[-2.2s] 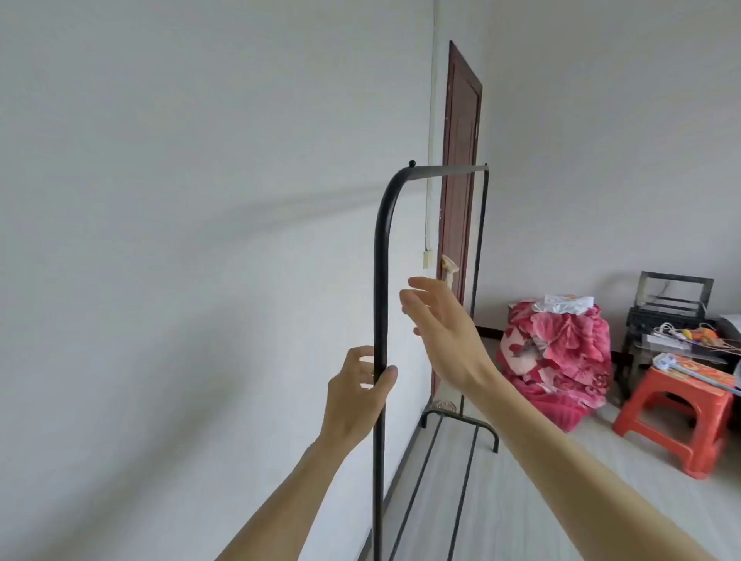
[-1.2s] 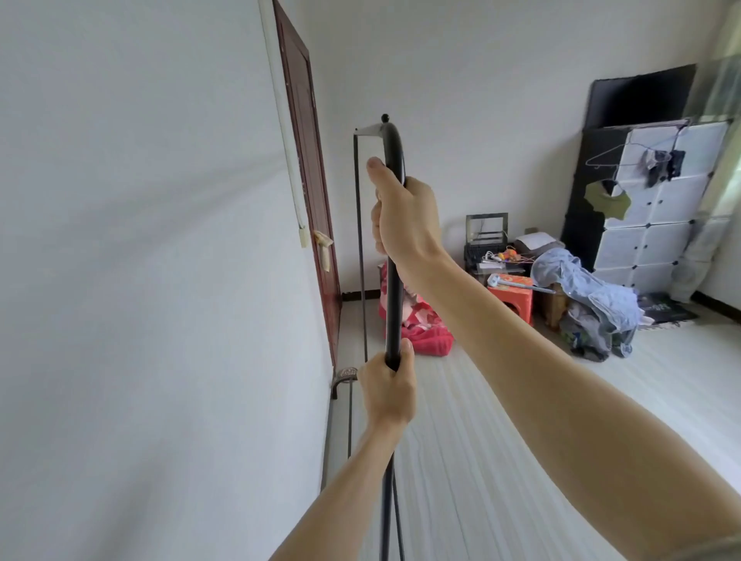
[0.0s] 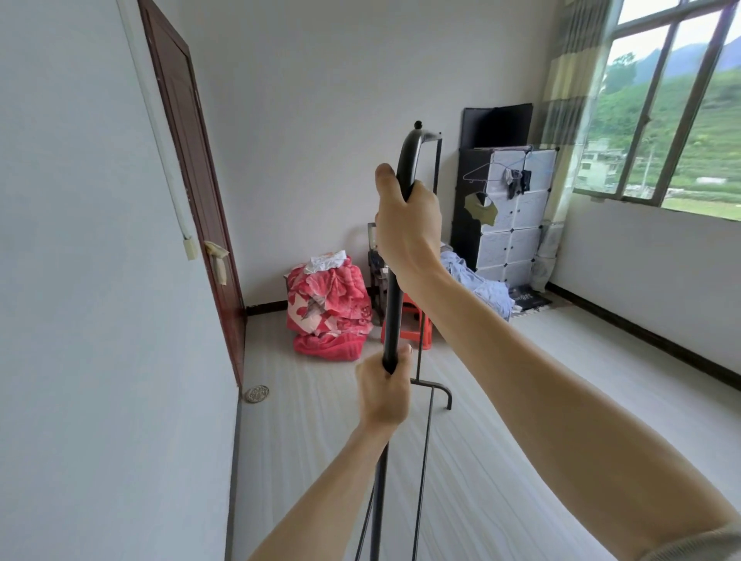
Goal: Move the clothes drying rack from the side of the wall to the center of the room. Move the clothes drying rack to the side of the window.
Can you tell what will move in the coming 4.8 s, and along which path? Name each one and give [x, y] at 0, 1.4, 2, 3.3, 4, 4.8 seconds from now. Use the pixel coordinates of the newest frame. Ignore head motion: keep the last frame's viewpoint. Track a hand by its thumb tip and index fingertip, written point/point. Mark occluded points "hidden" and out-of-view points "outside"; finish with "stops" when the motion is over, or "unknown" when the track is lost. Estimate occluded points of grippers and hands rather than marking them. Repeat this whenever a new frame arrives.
black metal clothes drying rack: [393, 318] [446, 319] [533, 274] [576, 217] [605, 205] [672, 204]
left hand: [406, 345]/[396, 380] [448, 345]/[443, 360] [528, 314]/[521, 325] [575, 239]/[565, 248] [602, 224]/[594, 233] [669, 221]/[667, 231]
right hand: [385, 165]/[387, 203] [433, 212]/[443, 233] [541, 161]/[543, 176] [595, 136]/[589, 146] [621, 135]/[613, 144] [687, 141]/[683, 147]

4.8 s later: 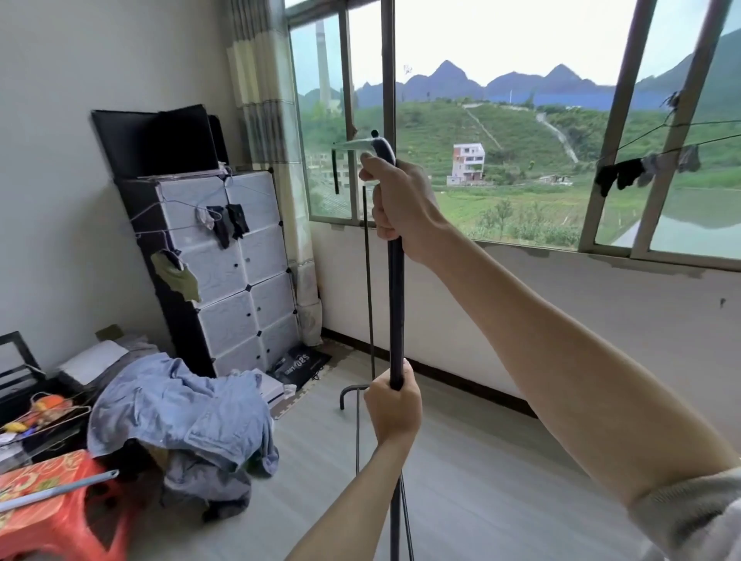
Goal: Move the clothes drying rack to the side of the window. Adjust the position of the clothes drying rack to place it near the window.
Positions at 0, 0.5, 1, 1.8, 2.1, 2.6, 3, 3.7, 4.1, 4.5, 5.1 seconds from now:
black metal clothes drying rack: [396, 318] [454, 265] [498, 239] [551, 232] [547, 238] [549, 268] [542, 267] [374, 278] stops
left hand: [403, 361]/[406, 398] [455, 308]/[457, 333] [491, 278]/[498, 297] [550, 260]/[552, 277] [549, 264]/[547, 279] [552, 302]/[540, 300] [484, 312]/[481, 310] [349, 278]/[350, 277] [339, 229]/[339, 228] [344, 209]/[344, 208] [360, 201]/[358, 197]
right hand: [367, 162]/[366, 181] [439, 154]/[437, 163] [498, 134]/[492, 152] [543, 160]/[542, 166] [538, 161]/[539, 169] [540, 221]/[547, 230] [526, 294]/[534, 288] [385, 271]/[385, 266] [363, 221]/[363, 217] [370, 204]/[373, 203] [375, 193]/[388, 190]

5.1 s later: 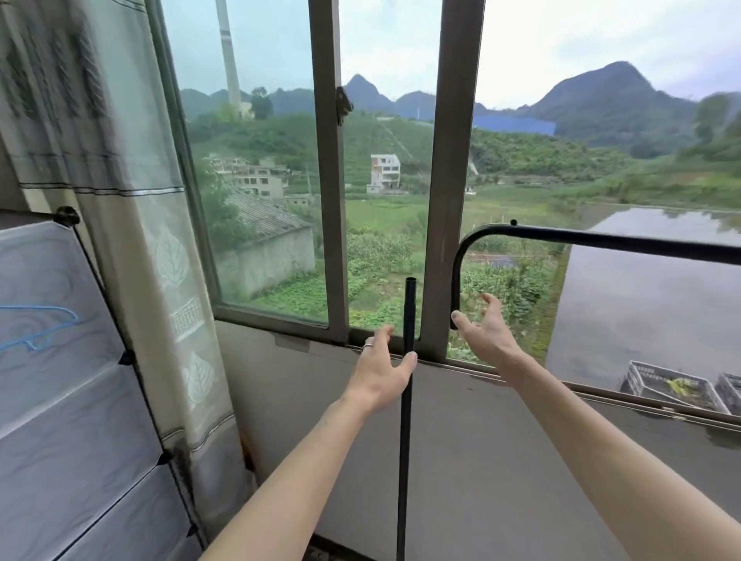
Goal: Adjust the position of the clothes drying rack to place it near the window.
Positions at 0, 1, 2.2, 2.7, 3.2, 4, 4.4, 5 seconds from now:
black metal clothes drying rack: [405, 422] [412, 324] [425, 324] [413, 351] [345, 349] [277, 328] [281, 327] [283, 379]
left hand: [414, 352]/[394, 326] [416, 349]/[414, 355] [416, 350]/[412, 358] [406, 386]/[406, 380] [341, 375]/[338, 371] [284, 351]/[280, 347] [284, 364]/[284, 358] [398, 487]/[404, 475]
right hand: [452, 311]/[482, 294] [419, 253]/[413, 253] [404, 270]/[394, 273] [385, 254]/[384, 277] [310, 250]/[315, 274] [244, 240]/[252, 260] [253, 250]/[257, 262] [457, 489]/[450, 473]

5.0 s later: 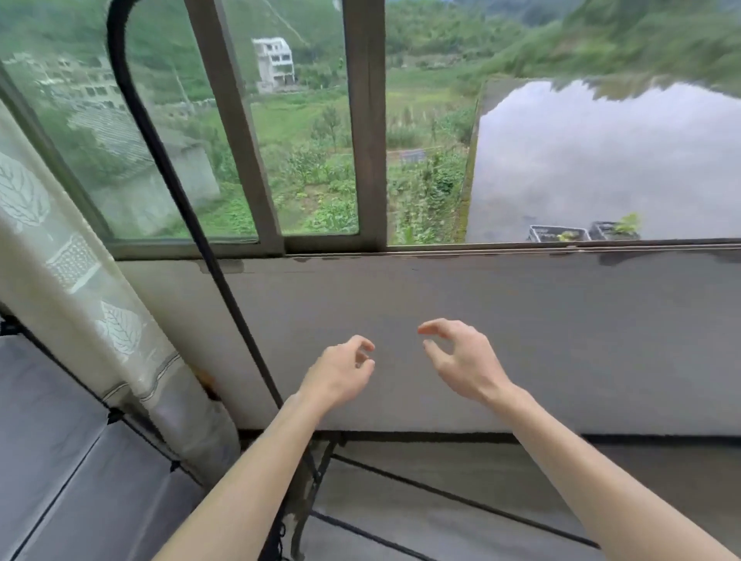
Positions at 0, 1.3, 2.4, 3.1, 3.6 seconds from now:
black metal clothes drying rack: [226, 295] outside outside outside outside
left hand: [372, 361]/[374, 350] outside outside outside outside
right hand: [425, 345]/[416, 335] outside outside outside outside

